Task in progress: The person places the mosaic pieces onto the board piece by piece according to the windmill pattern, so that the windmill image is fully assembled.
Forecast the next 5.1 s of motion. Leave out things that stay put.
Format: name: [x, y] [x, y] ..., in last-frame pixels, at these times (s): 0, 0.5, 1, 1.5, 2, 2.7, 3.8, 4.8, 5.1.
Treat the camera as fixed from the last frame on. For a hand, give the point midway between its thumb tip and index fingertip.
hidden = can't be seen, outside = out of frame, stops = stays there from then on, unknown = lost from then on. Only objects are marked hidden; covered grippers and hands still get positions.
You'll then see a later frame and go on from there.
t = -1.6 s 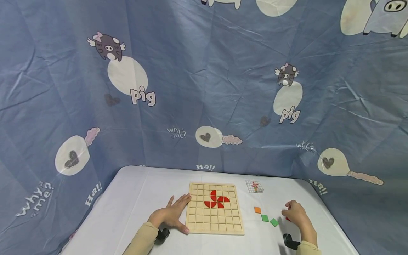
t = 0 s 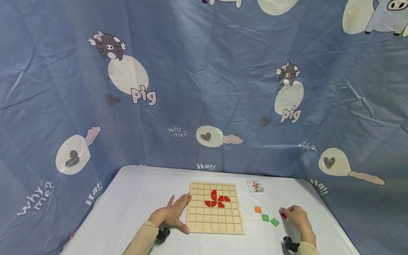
red quarter-circle mosaic piece: [284, 215] [285, 212] hidden hidden hidden [233, 206] [226, 206] [221, 211] [221, 212]
right hand: [280, 212] [278, 213] [277, 212] [275, 209] [262, 204] [226, 207] [218, 209] stops

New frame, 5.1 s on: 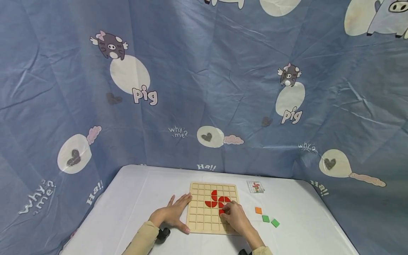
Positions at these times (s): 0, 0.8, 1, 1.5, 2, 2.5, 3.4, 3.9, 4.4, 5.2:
right hand: [217, 213] [217, 212] [217, 212] [217, 212] [217, 211] [217, 212] [224, 210] [241, 215] [262, 217] [271, 225]

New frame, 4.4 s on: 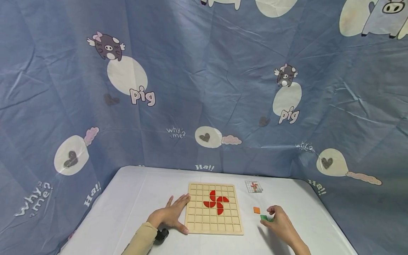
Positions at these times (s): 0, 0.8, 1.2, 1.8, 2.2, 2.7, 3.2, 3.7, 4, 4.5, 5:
green square mosaic piece: [271, 220] [273, 222] [273, 221] [263, 214] [246, 211] [226, 209] [215, 212] stops
right hand: [260, 216] [269, 224] [270, 223] [259, 215] [243, 212] [223, 211] [212, 213] stops

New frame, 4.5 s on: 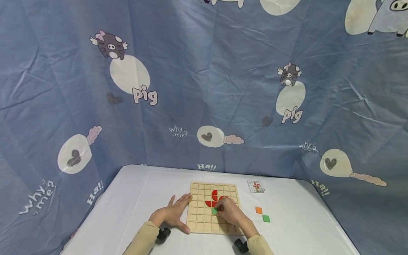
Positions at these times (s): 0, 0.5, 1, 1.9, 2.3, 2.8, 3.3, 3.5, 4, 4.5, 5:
orange square mosaic piece: [259, 210] [259, 210] [259, 210] [259, 210] [259, 210] [259, 210] [259, 210] [257, 209] [245, 207] [228, 212] [216, 216]
right hand: [211, 212] [211, 211] [217, 207] [243, 204] [250, 206] [254, 211] [254, 212] [251, 210] [240, 208] [223, 214] [211, 217]

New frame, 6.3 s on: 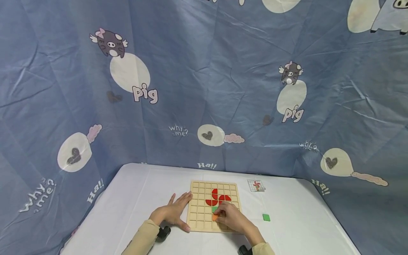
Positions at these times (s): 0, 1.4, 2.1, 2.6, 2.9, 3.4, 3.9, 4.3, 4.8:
green square mosaic piece: [266, 217] [266, 217] [266, 217] [267, 218] [267, 218] [266, 218] [259, 216] [250, 215] [229, 217]
right hand: [210, 217] [225, 214] [254, 217] [261, 219] [262, 219] [261, 219] [255, 217] [245, 216] [225, 218]

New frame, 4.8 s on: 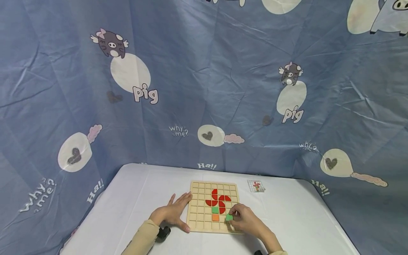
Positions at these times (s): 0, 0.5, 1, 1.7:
green square mosaic piece: [229, 217] [216, 223] [216, 225] [216, 226]
right hand: [225, 219] [211, 224] stops

